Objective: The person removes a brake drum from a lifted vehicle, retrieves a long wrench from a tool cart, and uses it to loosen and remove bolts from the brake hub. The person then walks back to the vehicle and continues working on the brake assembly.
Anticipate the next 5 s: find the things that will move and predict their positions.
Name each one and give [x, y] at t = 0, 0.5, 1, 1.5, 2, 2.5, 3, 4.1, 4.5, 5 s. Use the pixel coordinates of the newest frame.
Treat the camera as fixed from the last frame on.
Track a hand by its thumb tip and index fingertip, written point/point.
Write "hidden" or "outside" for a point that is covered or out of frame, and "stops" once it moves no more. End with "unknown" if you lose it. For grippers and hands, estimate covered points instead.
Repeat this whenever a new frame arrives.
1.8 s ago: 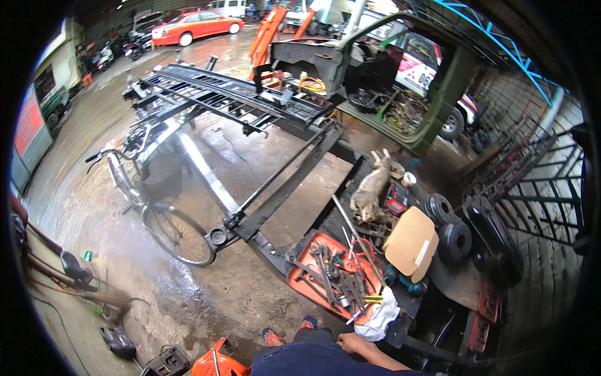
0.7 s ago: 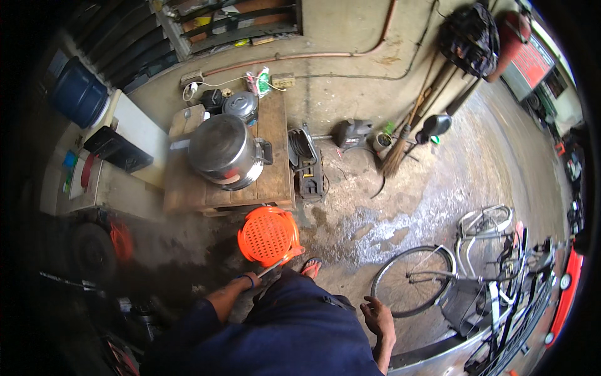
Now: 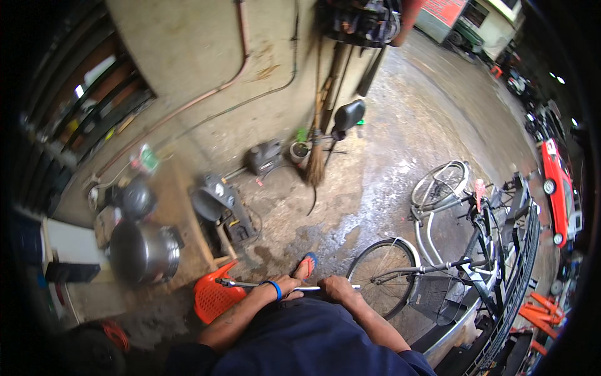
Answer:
long steel breaker bar: [286, 288] [341, 219] [399, 159] [439, 129] [468, 125] [482, 148] [480, 171] [520, 195] [528, 200] [534, 216]
left hand: [303, 294]/[297, 288] [307, 169]/[304, 172] [390, 115]/[393, 127] [433, 97]/[437, 103] [474, 103]/[477, 111] [428, 110]/[425, 111] [487, 124]/[486, 125] [521, 155]/[520, 156] [522, 167]/[521, 166] [541, 188]/[540, 188]
right hand: [323, 288]/[320, 286] [361, 249]/[362, 248] [399, 191]/[398, 194] [441, 156]/[440, 160] [463, 142]/[462, 145] [481, 152]/[479, 156] [478, 165]/[476, 167] [515, 182]/[513, 183] [528, 196]/[527, 196] [534, 201]/[533, 203]

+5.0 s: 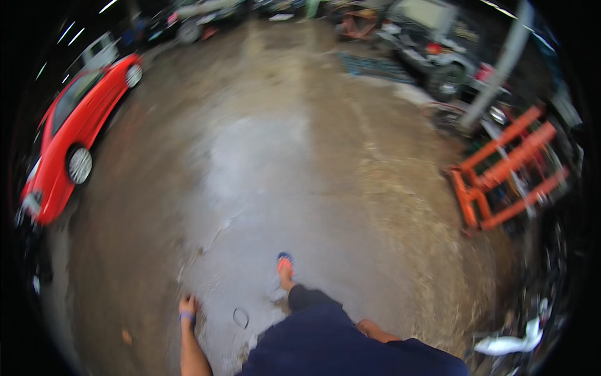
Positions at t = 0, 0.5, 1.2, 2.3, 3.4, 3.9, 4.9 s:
long steel breaker bar: [349, 283] [306, 210] hidden [198, 72] [182, 54] [172, 50] [162, 47]
left hand: [194, 298]/[197, 299] [225, 285]/[226, 292] [168, 151]/[168, 156] [159, 99]/[159, 102] [154, 74]/[154, 76] [144, 67]/[145, 68] [139, 59]/[140, 59]
right hand: [357, 336]/[357, 332] [323, 229]/[327, 229] [247, 138]/[249, 139] [202, 70]/[203, 69] [184, 52]/[185, 52] [173, 50]/[173, 48] [162, 47]/[162, 46]

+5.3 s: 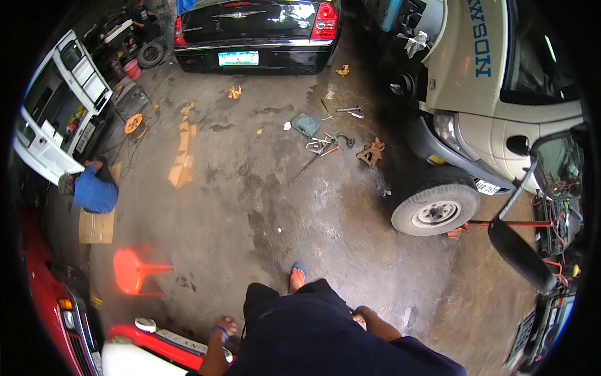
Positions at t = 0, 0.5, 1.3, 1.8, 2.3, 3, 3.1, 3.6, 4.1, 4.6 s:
long steel breaker bar: [348, 294] [314, 217] [300, 152] [312, 136] [323, 123] [366, 97] [365, 96] [362, 72] [366, 56] [368, 68]
left hand: [234, 323]/[235, 324] [200, 229]/[200, 230] [223, 130]/[221, 135] [287, 71]/[288, 74] [314, 69]/[314, 72] [376, 67]/[375, 69] [378, 67]/[378, 70] [383, 72]/[383, 74] [382, 74]/[381, 80] [374, 82]/[371, 83]
right hand: [351, 320]/[354, 320] [310, 238]/[314, 243] [292, 161]/[294, 167] [288, 124]/[286, 127] [306, 117]/[305, 121] [354, 90]/[352, 92] [354, 88]/[351, 90] [355, 61]/[352, 62] [360, 44]/[360, 47] [366, 57]/[364, 58]

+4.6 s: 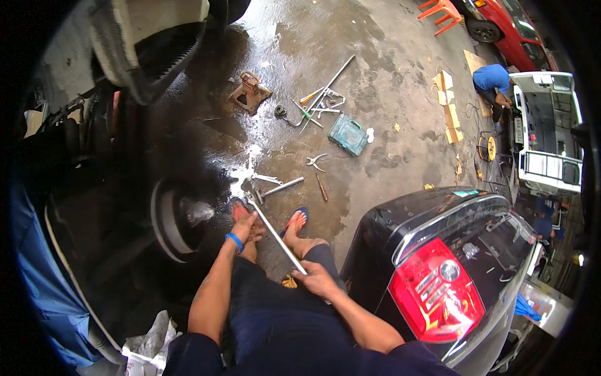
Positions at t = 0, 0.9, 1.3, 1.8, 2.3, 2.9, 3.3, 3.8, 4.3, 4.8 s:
long steel breaker bar: [280, 241] [254, 166] [258, 151] [243, 160] [252, 171] [254, 178] [265, 173] [256, 180] [261, 182] [259, 186]
chrome socket extension bar: [325, 110] [325, 110] [310, 123] [291, 140] [269, 176] [271, 178] [278, 173] [260, 181] [271, 184] [263, 191]
left hand: [256, 214]/[260, 216] [261, 158]/[262, 165] [266, 148]/[261, 147] [248, 152]/[248, 153] [258, 164]/[258, 167] [265, 171]/[261, 173] [264, 172]/[261, 174] [241, 188]/[240, 189] [252, 191]/[250, 191] [245, 198]/[245, 197]
right hand: [293, 272]/[294, 270] [315, 146]/[318, 143] [320, 124]/[321, 119] [299, 144]/[301, 143] [278, 174]/[278, 171] [272, 179]/[273, 178] [279, 149]/[276, 144] [336, 103]/[333, 93] [334, 101]/[334, 98] [335, 104]/[337, 102]

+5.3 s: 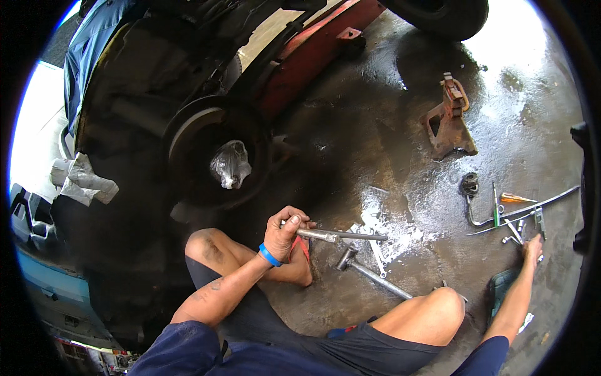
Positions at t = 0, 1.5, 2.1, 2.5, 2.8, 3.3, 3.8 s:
long steel breaker bar: [340, 234] [330, 234] [332, 239] [338, 242] [343, 244] [351, 248] [228, 254]
chrome socket extension bar: [317, 235] [341, 229] [360, 218] [362, 234] [322, 233] [339, 175] [280, 119]
chrome socket: hidden [388, 230] [400, 191] [369, 193] [320, 201] [340, 135] [264, 102]
left hand: [298, 217]/[305, 218] [322, 213]/[322, 224] [345, 243]/[342, 223] [382, 260]/[387, 247] [377, 259]/[378, 247] [354, 254]/[346, 252] [197, 307]/[203, 288]
right hand: [528, 245]/[535, 239] [376, 238]/[378, 227] [387, 203]/[393, 189] [347, 249]/[369, 223] [321, 248]/[328, 223] [332, 202]/[345, 182] [283, 132]/[290, 122]

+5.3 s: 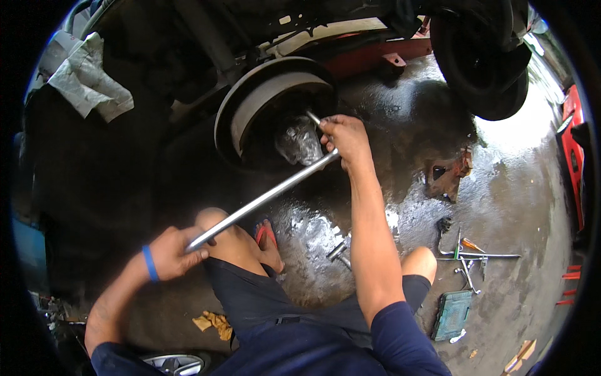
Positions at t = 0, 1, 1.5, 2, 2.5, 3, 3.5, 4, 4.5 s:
long steel breaker bar: [263, 199] [272, 221] [274, 228] [288, 220] [323, 206] [335, 239] [318, 249] [354, 276] [395, 237]
chrome socket extension bar: [317, 121] [323, 146] [326, 154] [324, 141] [324, 134] [344, 153] [359, 172] [371, 215] [397, 210]
chrome socket: [307, 112] [310, 130] [313, 139] [312, 125] [309, 117] [326, 132] [349, 152] [372, 188] [401, 186]
left hand: [206, 257]/[210, 245] [220, 263]/[218, 264] [220, 267]/[221, 260] [243, 263]/[242, 259] [320, 237]/[316, 235] [331, 269]/[323, 271] [272, 306]/[270, 302] [312, 153]/[322, 155] [288, 119]/[291, 129]
right hand: [323, 124]/[320, 127] [336, 141]/[334, 155] [335, 148]/[341, 165] [339, 138]/[338, 152] [324, 133]/[332, 143] [350, 158]/[365, 159] [359, 175]/[375, 184] [362, 230]/[386, 222] [385, 227]/[412, 215]

